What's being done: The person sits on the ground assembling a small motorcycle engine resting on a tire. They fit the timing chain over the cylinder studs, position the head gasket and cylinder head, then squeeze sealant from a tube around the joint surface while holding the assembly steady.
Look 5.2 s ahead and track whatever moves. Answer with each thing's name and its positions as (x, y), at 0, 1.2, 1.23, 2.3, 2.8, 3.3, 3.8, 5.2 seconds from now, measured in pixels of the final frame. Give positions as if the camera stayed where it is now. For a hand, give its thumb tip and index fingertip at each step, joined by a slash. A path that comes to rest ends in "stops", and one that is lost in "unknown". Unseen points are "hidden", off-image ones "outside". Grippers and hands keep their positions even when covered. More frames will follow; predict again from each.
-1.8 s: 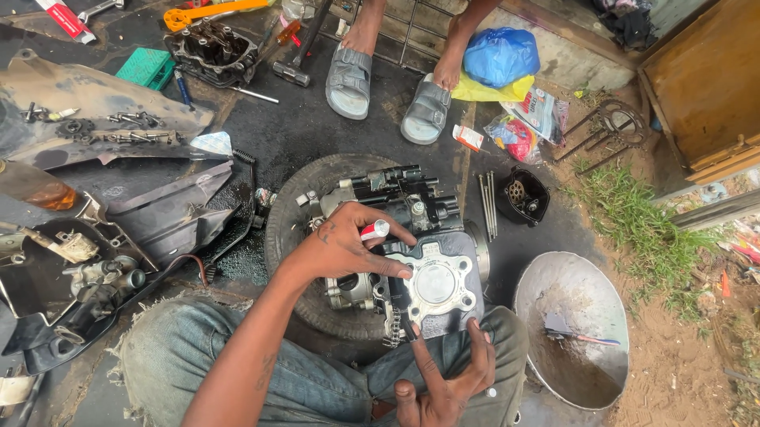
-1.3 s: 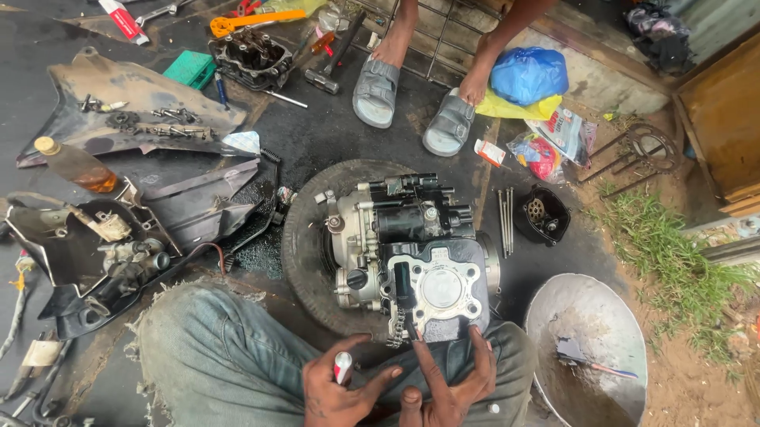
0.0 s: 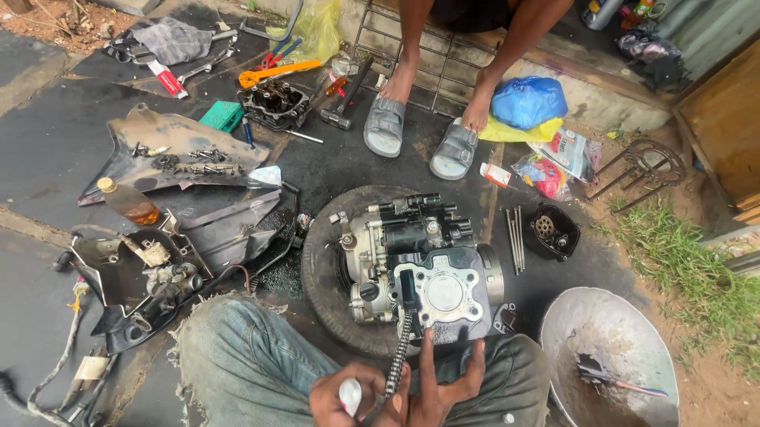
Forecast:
red and white sealant tube: (349, 397) (365, 400) (366, 404) (393, 391) (365, 385) (360, 409) (359, 412) (368, 231)
metal timing chain: (400, 353) (410, 364) (410, 366) (413, 346) (413, 335) stops
left hand: (362, 403)/(376, 397) (410, 405)/(393, 402) (407, 407)/(392, 404) (417, 383)/(405, 367) (379, 403)/(369, 388) outside/(355, 420) outside/(353, 419) (393, 269)/(389, 248)
right hand: (407, 364)/(425, 339) (378, 371)/(404, 358) (377, 371)/(403, 357) (433, 403)/(455, 387) (419, 409)/(431, 389) outside/(385, 382) outside/(380, 401) (361, 355)/(408, 309)

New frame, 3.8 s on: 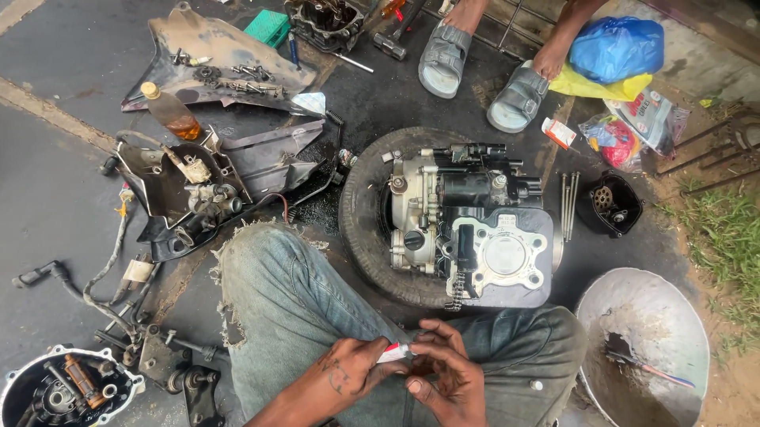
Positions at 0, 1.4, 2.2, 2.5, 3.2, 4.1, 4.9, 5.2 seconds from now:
red and white sealant tube: (393, 353) (435, 174) (437, 173) (437, 169) (436, 152) (449, 247) (422, 173) (446, 174)
left hand: (396, 372)/(386, 359) (457, 220)/(454, 197) (457, 220)/(452, 193) (460, 216)/(454, 191) (447, 171)/(443, 152) (432, 253)/(458, 239) (431, 186)/(433, 184) (460, 199)/(459, 185)
right hand: (410, 381)/(412, 347) (402, 300)/(459, 265) (377, 326)/(441, 290) (382, 301)/(461, 272) (383, 335)/(426, 287) (491, 337)/(504, 274) (383, 326)/(424, 281) (364, 301)/(455, 282)

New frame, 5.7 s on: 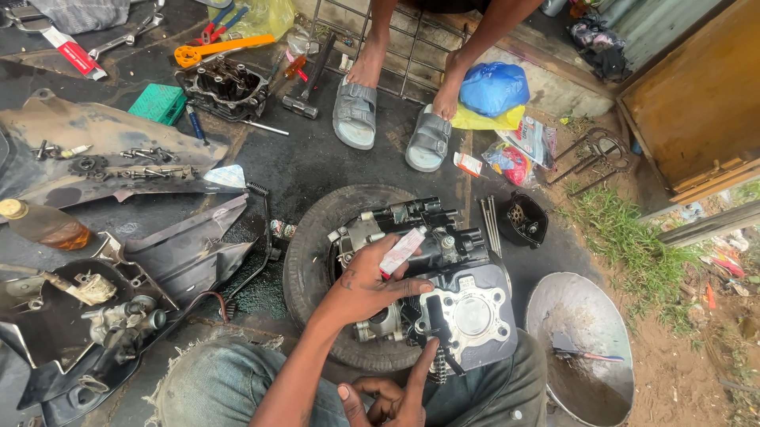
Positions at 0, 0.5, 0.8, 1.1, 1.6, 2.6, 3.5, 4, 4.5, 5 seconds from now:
red and white sealant tube: (401, 250) (402, 251) (403, 253) (400, 251) (399, 252) (378, 237) (434, 300) (383, 240) stops
left hand: (429, 288)/(418, 250) (433, 295)/(418, 257) (434, 295)/(421, 257) (433, 294)/(416, 257) (432, 291)/(416, 256) (384, 248)/(392, 255) (436, 314)/(438, 309) (392, 249)/(383, 267) stops
right hand: (348, 381)/(439, 342) (341, 378)/(435, 338) (345, 375)/(435, 330) (357, 385)/(426, 335) (359, 386)/(436, 337) unknown

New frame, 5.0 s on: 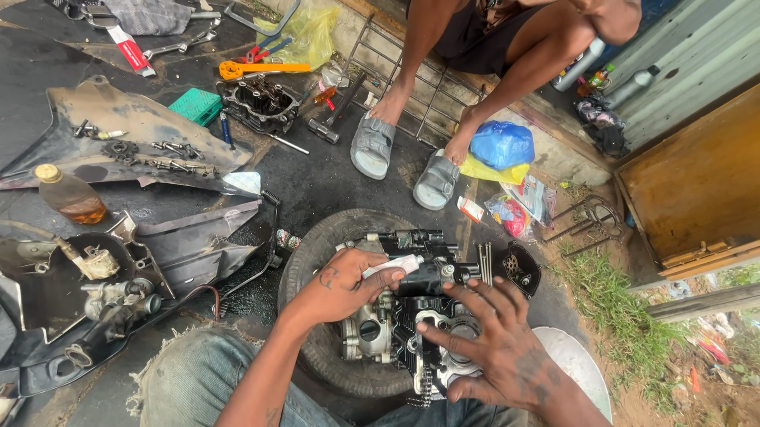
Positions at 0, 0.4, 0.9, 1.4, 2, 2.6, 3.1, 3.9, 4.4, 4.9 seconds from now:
red and white sealant tube: (393, 267) (393, 268) (392, 268) (392, 265) (416, 288) (418, 301) (415, 296) (398, 281) (394, 278) (393, 276)
left hand: (404, 275)/(391, 290) (404, 275)/(392, 290) (404, 276)/(391, 291) (404, 274)/(393, 286) (417, 300)/(411, 297) (420, 314)/(418, 312) (415, 309)/(416, 304) (401, 292)/(396, 282) (404, 286)/(389, 298) (405, 285)/(390, 298)
right hand: (450, 397)/(422, 327) (442, 388)/(417, 326) (465, 363)/(434, 315) (482, 367)/(460, 322) (466, 357)/(470, 283) (463, 373)/(454, 299) (458, 367)/(454, 315) (429, 374)/(436, 320) (438, 398)/(433, 339) (456, 377)/(446, 328)

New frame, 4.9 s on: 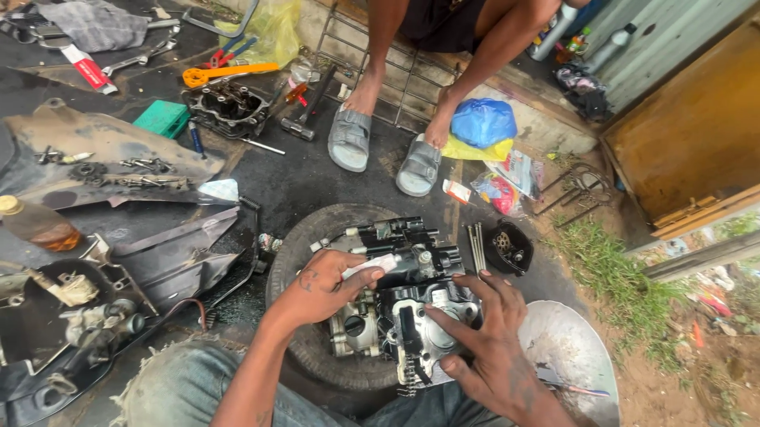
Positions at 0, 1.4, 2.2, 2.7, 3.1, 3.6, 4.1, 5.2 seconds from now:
red and white sealant tube: (372, 266) (397, 301) (389, 289) (384, 285) (388, 290) (405, 305) (409, 312) (392, 290)
left hand: (384, 274)/(371, 288) (396, 311)/(400, 309) (392, 297)/(389, 289) (381, 302)/(374, 282) (393, 300)/(384, 306) (409, 318)/(411, 313) (412, 327)/(407, 324) (392, 304)/(386, 290)
right hand: (440, 360)/(430, 311) (448, 379)/(453, 311) (421, 392)/(430, 328) (479, 412)/(445, 347) (447, 367)/(431, 313) (461, 359)/(454, 297) (442, 377)/(443, 306) (435, 368)/(445, 307)

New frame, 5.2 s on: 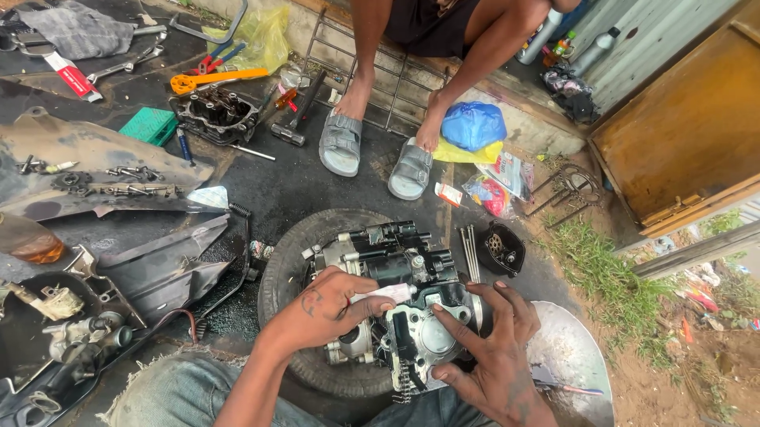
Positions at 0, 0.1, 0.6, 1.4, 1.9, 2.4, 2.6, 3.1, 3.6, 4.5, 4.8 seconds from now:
red and white sealant tube: (385, 294) (384, 292) (379, 292) (376, 290) (385, 296) (393, 316) (390, 310) (382, 294) (379, 294) (374, 288) (375, 289)
left hand: (384, 309)/(379, 295) (380, 309)/(375, 293) (376, 308)/(367, 286) (375, 306)/(362, 286) (383, 311)/(379, 297) (399, 331)/(401, 324) (395, 326)/(396, 318) (382, 310)/(371, 292) (378, 309)/(368, 291) stops
right hand: (429, 373)/(438, 311) (435, 370)/(440, 310) (427, 380)/(438, 312) (441, 372)/(461, 313) (453, 360)/(463, 310) (423, 376)/(432, 305) (431, 382)/(432, 316) (441, 363)/(461, 310) (454, 365)/(474, 316) (456, 379)/(480, 331) (439, 381)/(460, 317)

